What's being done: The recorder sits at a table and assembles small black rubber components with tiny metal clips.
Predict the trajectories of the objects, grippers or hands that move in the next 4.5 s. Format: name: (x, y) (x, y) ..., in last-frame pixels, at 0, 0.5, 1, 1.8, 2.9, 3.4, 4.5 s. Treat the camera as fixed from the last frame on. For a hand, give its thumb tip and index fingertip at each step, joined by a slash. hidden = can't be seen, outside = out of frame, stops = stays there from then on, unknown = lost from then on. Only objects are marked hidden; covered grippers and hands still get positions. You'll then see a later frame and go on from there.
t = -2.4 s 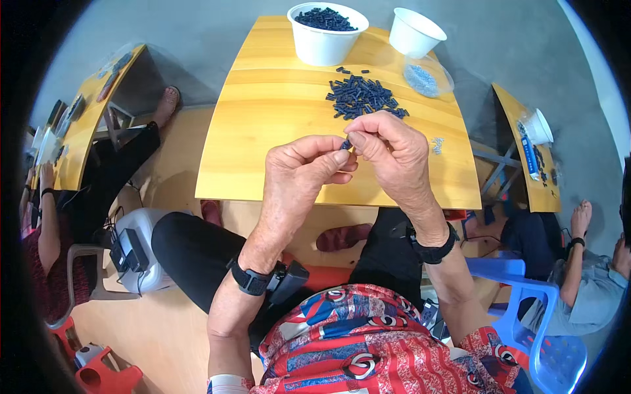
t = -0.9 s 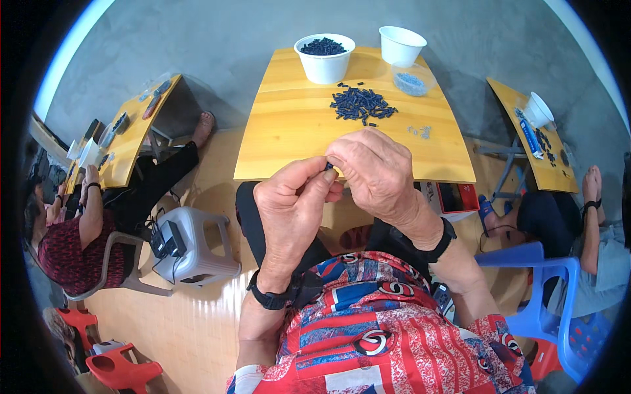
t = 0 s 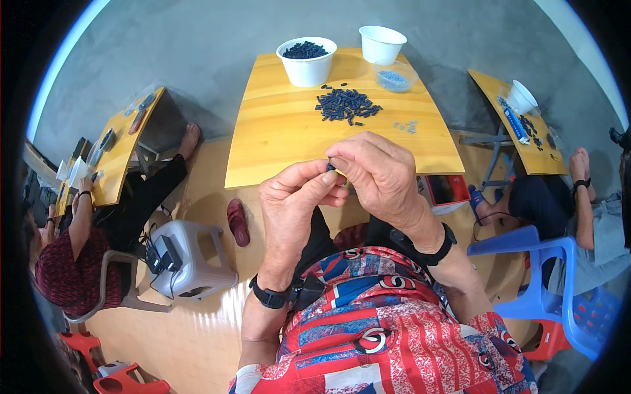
black rubber component: (330, 166) (341, 172) (337, 159) hidden (381, 183) hidden hidden
left hand: (327, 176)/(331, 166) (338, 178)/(343, 168) (333, 170)/(336, 160) (342, 176)/(357, 178) (369, 184)/(376, 186) (328, 168)/(331, 166) (338, 143)/(335, 140)
right hand: (336, 159)/(341, 156) (349, 179)/(352, 164) (345, 172)/(345, 147) (354, 184)/(365, 175) (383, 196)/(387, 182) (472, 173)/(474, 165) (357, 135)/(359, 131)

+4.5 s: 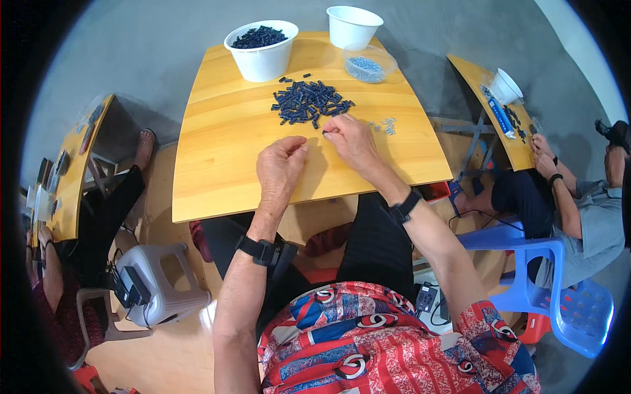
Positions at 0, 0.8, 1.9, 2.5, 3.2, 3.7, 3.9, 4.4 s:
black rubber component: (325, 133) (308, 144) (313, 152) stops
left hand: (301, 149)/(298, 144) (308, 146)/(309, 143) (307, 155)/(309, 152) stops
right hand: (325, 137)/(327, 132) (320, 154)/(316, 146) (322, 154)/(320, 151) (372, 126)/(370, 125) (373, 130)/(371, 128) (375, 129)/(372, 128) (376, 127)/(374, 127) (357, 132)/(358, 134)

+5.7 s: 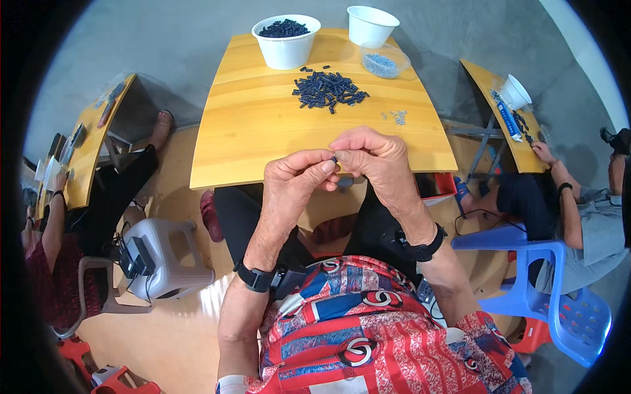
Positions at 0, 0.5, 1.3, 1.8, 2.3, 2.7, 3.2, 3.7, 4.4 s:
black rubber component: (334, 160) (336, 167) (331, 164) (340, 160) (313, 162) (298, 163) (278, 135) (289, 125) (329, 130)
tiny metal clip: (335, 155) (339, 166) (332, 162) (341, 159) (314, 160) (299, 161) (279, 133) (290, 123) hidden
black rubber component: hidden hidden hidden hidden hidden hidden (304, 108) (307, 105) (331, 121)
left hand: (328, 166)/(333, 157) (330, 173)/(336, 165) (323, 170)/(329, 158) (331, 168)/(338, 158) (342, 171)/(346, 164) (293, 169)/(296, 163) (272, 141)/(276, 136) (284, 130)/(287, 126) (324, 134)/(328, 131)
right hand: (340, 152)/(335, 146) (345, 164)/(340, 159) (341, 162)/(334, 157) (357, 162)/(354, 154) (359, 176)/(359, 166) (329, 111)/(326, 112) (307, 109)/(305, 107) (311, 104)/(314, 103) (337, 121)/(338, 117)

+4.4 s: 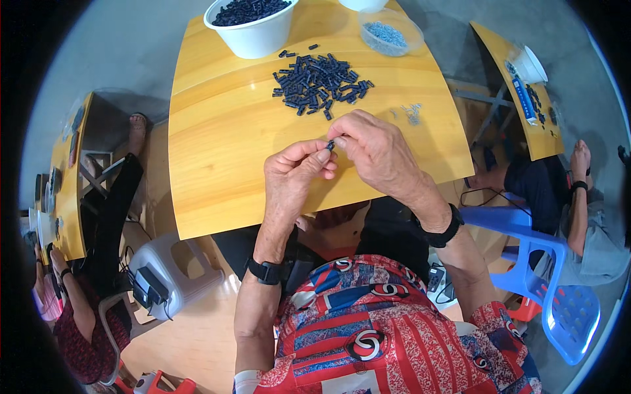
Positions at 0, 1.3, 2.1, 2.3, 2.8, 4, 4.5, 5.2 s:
left hand: (322, 153)/(327, 148) (331, 150)/(336, 149) (333, 144)/(336, 143) (330, 143)/(334, 141) (328, 142)/(332, 140) (324, 140)/(329, 138) (322, 144)/(329, 139) (328, 146)/(331, 143)
right hand: (339, 143)/(340, 138) (340, 143)/(344, 142) (342, 135)/(340, 138) (336, 136)/(335, 136) (336, 131)/(335, 134) (336, 135)/(334, 132) (340, 138)/(335, 135) (336, 157)/(342, 137)

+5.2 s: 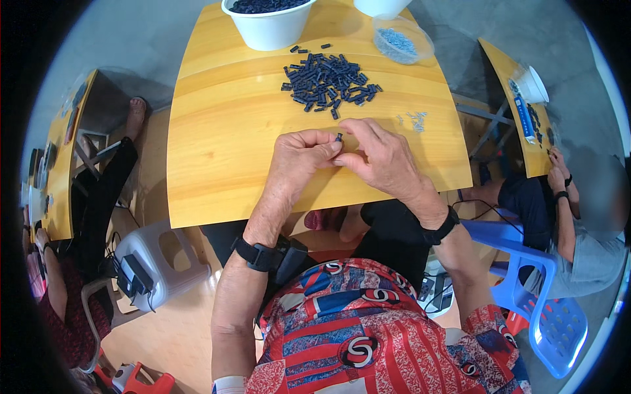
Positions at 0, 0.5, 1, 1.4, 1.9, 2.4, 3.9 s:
left hand: (334, 146)/(336, 143) (336, 145)/(342, 147) (334, 144)/(341, 149) (325, 152)/(337, 153) (324, 160)/(333, 161) (330, 153)/(337, 157) (289, 117)/(291, 109)
right hand: (341, 157)/(349, 137) (347, 155)/(357, 154) (347, 150)/(353, 141) (336, 159)/(346, 150) (333, 169)/(342, 165) (335, 163)/(341, 156) (426, 141)/(417, 131)

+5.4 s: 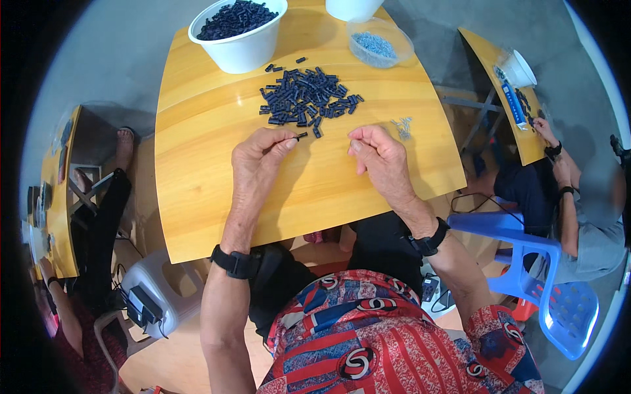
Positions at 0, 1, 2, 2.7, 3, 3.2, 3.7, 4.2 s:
black rubber component: (301, 136) (336, 150) (344, 154) (343, 156) (339, 154) (339, 149) (339, 149) hidden
tiny metal clip: (352, 142) (355, 145) (348, 154) (346, 155) (344, 151) (342, 148) (342, 148) hidden
left hand: (288, 145)/(289, 140) (330, 154)/(335, 149) (338, 158)/(342, 154) (339, 160)/(341, 158) (335, 156)/(338, 154) (332, 152)/(335, 150) (332, 153)/(336, 150) (328, 157)/(332, 155)
right hand: (352, 145)/(350, 143) (357, 145)/(351, 144) (358, 152)/(348, 134) (350, 154)/(342, 136) (346, 152)/(340, 136) (352, 147)/(349, 139) (353, 157)/(349, 150) (347, 163)/(342, 157)

